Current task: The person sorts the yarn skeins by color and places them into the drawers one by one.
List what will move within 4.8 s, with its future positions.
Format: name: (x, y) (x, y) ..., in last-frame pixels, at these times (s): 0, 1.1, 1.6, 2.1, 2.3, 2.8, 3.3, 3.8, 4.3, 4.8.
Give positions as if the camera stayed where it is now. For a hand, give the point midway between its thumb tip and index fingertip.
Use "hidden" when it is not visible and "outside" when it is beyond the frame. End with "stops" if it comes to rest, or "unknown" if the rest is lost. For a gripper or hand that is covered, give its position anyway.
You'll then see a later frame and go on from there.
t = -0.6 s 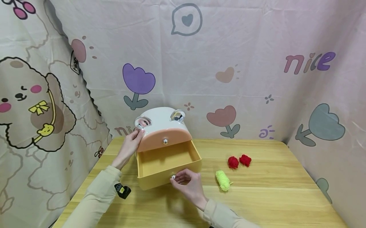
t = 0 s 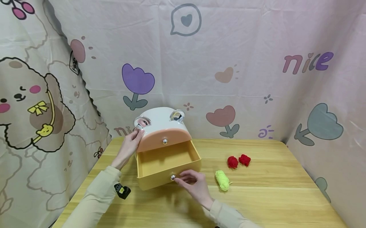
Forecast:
round red yarn ball: (233, 163) (233, 163) (233, 163) (233, 163) (233, 162) (232, 163) (232, 162) (233, 161) (231, 159) (225, 155)
right hand: (173, 181) (228, 159) (236, 161) (233, 162) (231, 163) (229, 164) (229, 164) (230, 163) (228, 161) (223, 157)

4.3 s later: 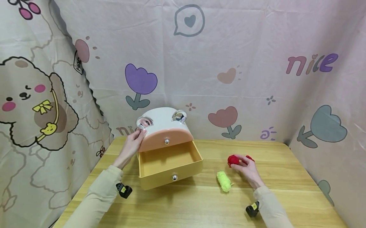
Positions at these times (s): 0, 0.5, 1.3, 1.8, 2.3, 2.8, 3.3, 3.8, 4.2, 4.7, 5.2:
round red yarn ball: (233, 160) (227, 156) (214, 148) (201, 144) (186, 145) (173, 149) (158, 169) stops
right hand: (230, 162) (225, 158) (211, 149) (197, 145) (182, 146) (171, 149) (173, 149) (181, 147) (197, 147) (220, 152) (238, 154)

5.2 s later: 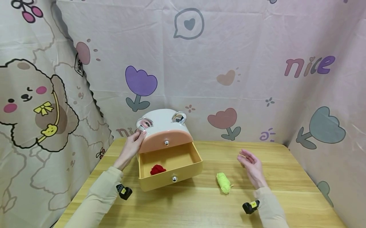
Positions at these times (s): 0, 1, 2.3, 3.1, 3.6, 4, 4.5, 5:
small red yarn skein: (248, 162) (248, 162) (247, 162) (248, 162) (248, 161) (246, 159) (243, 157) (240, 154)
right hand: (237, 155) (253, 159) (246, 161) (245, 162) (245, 162) (243, 160) (240, 158) (236, 154)

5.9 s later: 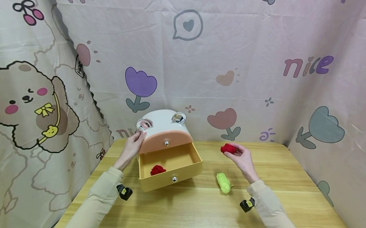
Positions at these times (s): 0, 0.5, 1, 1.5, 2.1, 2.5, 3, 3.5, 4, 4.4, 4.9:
small red yarn skein: (228, 149) (213, 149) (200, 149) (165, 154) stops
right hand: (225, 150) (208, 149) (195, 151) (192, 150) (194, 152) (194, 152) (196, 153) (199, 158) (192, 169) (182, 176) (173, 181)

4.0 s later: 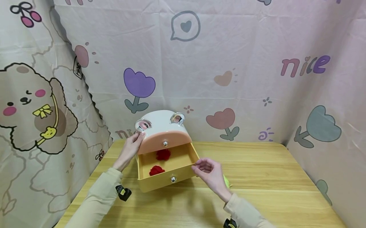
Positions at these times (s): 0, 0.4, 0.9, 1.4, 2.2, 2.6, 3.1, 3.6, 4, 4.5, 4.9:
yellow plastic drawer: (169, 171) (169, 171) (169, 171) (169, 171) (169, 171) (168, 168) (167, 165) (166, 161) (165, 159) (164, 157) (164, 156)
right hand: (190, 169) (180, 176) (172, 181) unknown

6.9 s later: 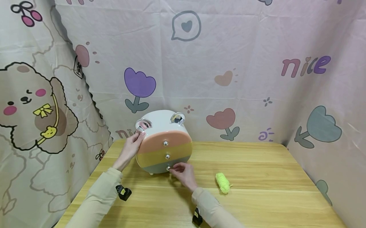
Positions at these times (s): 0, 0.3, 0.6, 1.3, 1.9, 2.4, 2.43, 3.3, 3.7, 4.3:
right hand: (166, 172) (166, 172) (166, 172) (165, 172) (164, 171) (164, 171) (164, 171) (164, 173) (165, 176) (166, 182)

